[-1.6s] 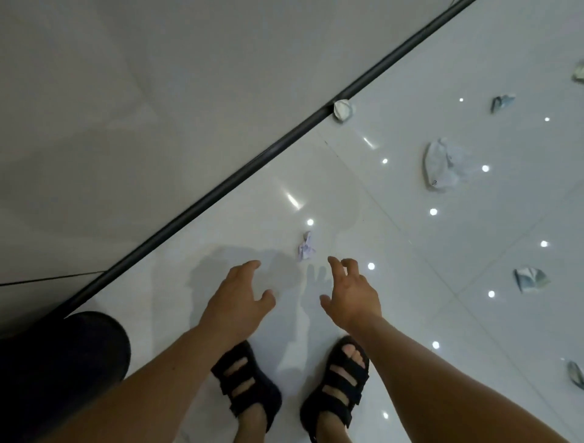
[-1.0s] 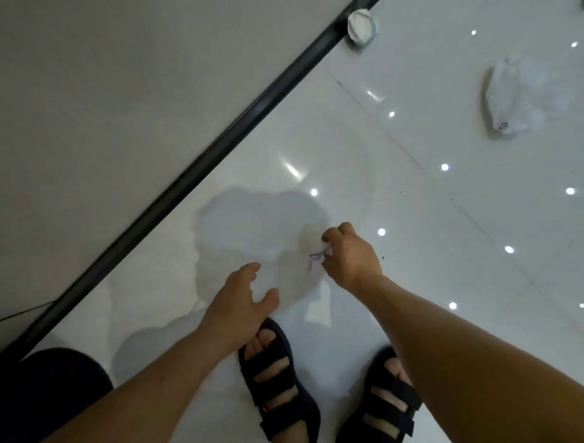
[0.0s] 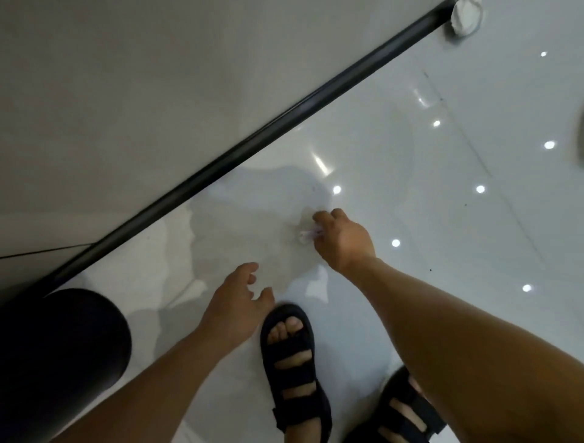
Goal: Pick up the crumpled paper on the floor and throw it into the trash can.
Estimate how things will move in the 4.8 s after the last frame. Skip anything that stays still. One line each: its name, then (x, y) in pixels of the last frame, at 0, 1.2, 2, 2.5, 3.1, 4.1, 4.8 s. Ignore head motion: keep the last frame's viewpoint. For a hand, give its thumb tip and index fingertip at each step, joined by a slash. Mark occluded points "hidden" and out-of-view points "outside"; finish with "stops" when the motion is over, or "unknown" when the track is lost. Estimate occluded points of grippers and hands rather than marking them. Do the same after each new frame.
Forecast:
small crumpled purple paper: (312, 234) (421, 153) (359, 145) hidden outside hidden hidden
crushed white paper cup: (466, 16) (458, 19) (488, 73) hidden outside hidden hidden
left hand: (271, 286)/(258, 261) (416, 162)/(415, 163) (353, 148)/(345, 149) unknown
right hand: (319, 231)/(317, 212) (440, 42)/(474, 5) (439, 120)/(453, 29) unknown

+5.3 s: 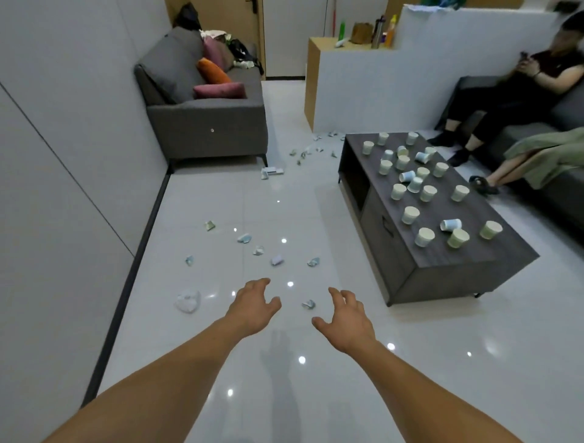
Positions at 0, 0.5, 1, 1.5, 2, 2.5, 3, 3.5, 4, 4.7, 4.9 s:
crumpled blue and white paper cup: (308, 304) (308, 304) (308, 304) (308, 304) (306, 304) (292, 270) (291, 277) (256, 224) (222, 209) (200, 427) outside
crumpled blue and white paper cup: (313, 262) (313, 262) (313, 262) (313, 262) (313, 262) (313, 262) (310, 266) (270, 221) (240, 195) (199, 349) outside
left hand: (278, 296)/(267, 278) (289, 237)/(279, 231) (279, 211)/(270, 211) (289, 260)/(281, 262) (295, 295)/(288, 297) (295, 269)/(291, 271) (293, 277)/(285, 275) (258, 223)/(250, 222) (227, 206)/(212, 210) (214, 416)/outside outside
right hand: (313, 316)/(331, 286) (316, 251)/(330, 234) (297, 229)/(304, 217) (305, 274)/(305, 265) (306, 306)/(306, 301) (299, 273)/(294, 261) (310, 268)/(309, 263) (271, 224)/(267, 217) (245, 200)/(232, 193) (209, 354)/(170, 354) outside

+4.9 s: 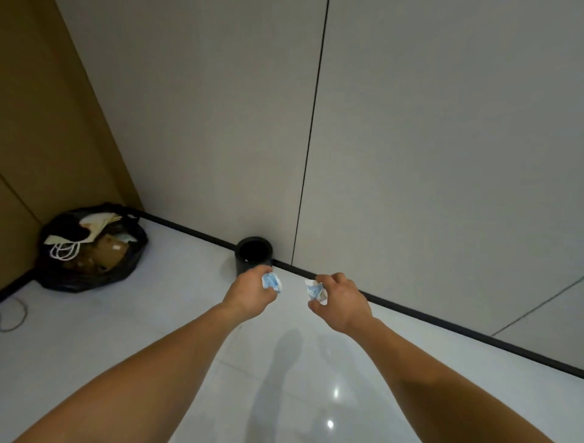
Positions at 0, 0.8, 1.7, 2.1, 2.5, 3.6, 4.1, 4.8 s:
crumpled blue and white paper cup: (271, 281) (242, 189) (248, 240) (250, 241) hidden hidden hidden hidden
crumpled blue and white paper cup: (316, 290) (266, 194) (256, 244) hidden hidden hidden hidden hidden
left hand: (274, 289)/(269, 267) (242, 192)/(240, 184) (248, 239)/(250, 237) (250, 241)/(250, 237) (265, 220)/(267, 216) (334, 250)/(354, 245) (422, 335)/(449, 331) outside
right hand: (310, 299)/(317, 275) (264, 199)/(268, 190) (254, 245)/(261, 243) (257, 248)/(268, 245) (270, 226)/(283, 224) (327, 277)/(354, 289) (407, 375)/(449, 402) outside

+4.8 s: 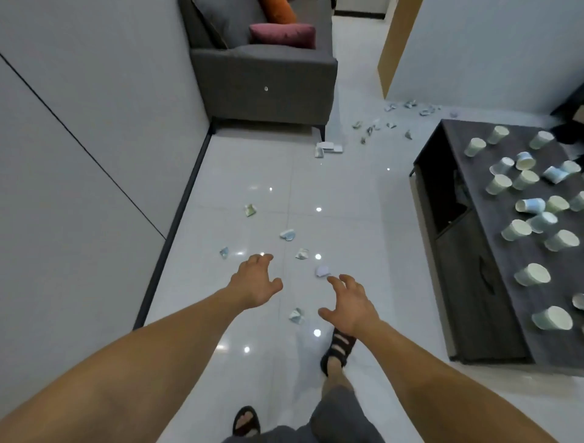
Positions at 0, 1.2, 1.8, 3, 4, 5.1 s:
crumpled blue and white paper cup: (296, 316) (296, 318) (298, 287) (233, 212) outside hidden
crumpled lavender paper ball: (322, 271) (322, 271) (322, 271) (269, 202) outside hidden
left hand: (280, 279)/(268, 254) (289, 312)/(282, 306) (299, 287)/(296, 282) (236, 216)/(223, 206) outside unknown
right hand: (318, 308)/(330, 275) (302, 313)/(301, 313) (313, 275)/(314, 261) (271, 208)/(265, 194) outside unknown

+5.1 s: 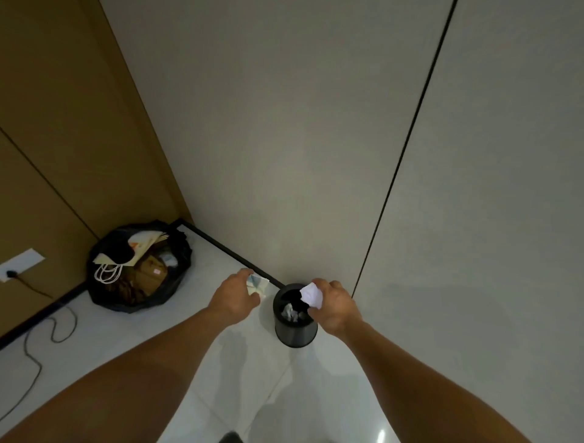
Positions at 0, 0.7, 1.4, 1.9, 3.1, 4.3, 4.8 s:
crumpled blue and white paper cup: (257, 285) (281, 268) (289, 295) hidden hidden hidden hidden
crumpled lavender paper ball: (311, 295) (300, 282) (299, 298) hidden hidden hidden hidden
left hand: (257, 295)/(251, 271) (279, 272)/(281, 263) (287, 299)/(287, 288) (316, 270)/(321, 257) outside unknown
right hand: (310, 306)/(315, 279) (295, 287)/(305, 280) (295, 311)/(309, 306) (313, 290)/(333, 284) outside unknown

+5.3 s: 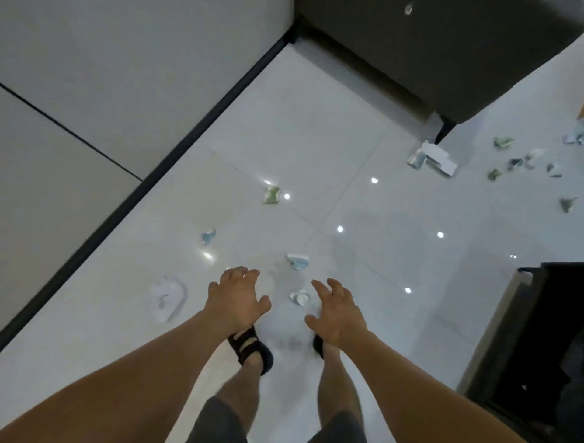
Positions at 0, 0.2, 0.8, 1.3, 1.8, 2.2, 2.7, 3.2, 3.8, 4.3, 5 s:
crumpled mostly white paper cup: (299, 298) (299, 298) (295, 295) (274, 278) (252, 291) (208, 250) (2, 396) hidden hidden hidden hidden
flattened blue and white paper cup: (297, 261) (297, 261) (297, 261) (297, 261) (287, 265) (232, 239) (83, 282) hidden hidden hidden hidden
left hand: (267, 293)/(256, 267) (275, 284)/(264, 267) (282, 300)/(273, 291) (275, 278)/(272, 272) (253, 291)/(249, 286) (211, 251)/(201, 241) (9, 398)/outside unknown
right hand: (306, 313)/(316, 277) (305, 302)/(309, 276) (297, 302)/(297, 289) (288, 281)/(286, 255) (286, 275)/(288, 256) (231, 256)/(229, 224) (108, 311)/(52, 242) unknown

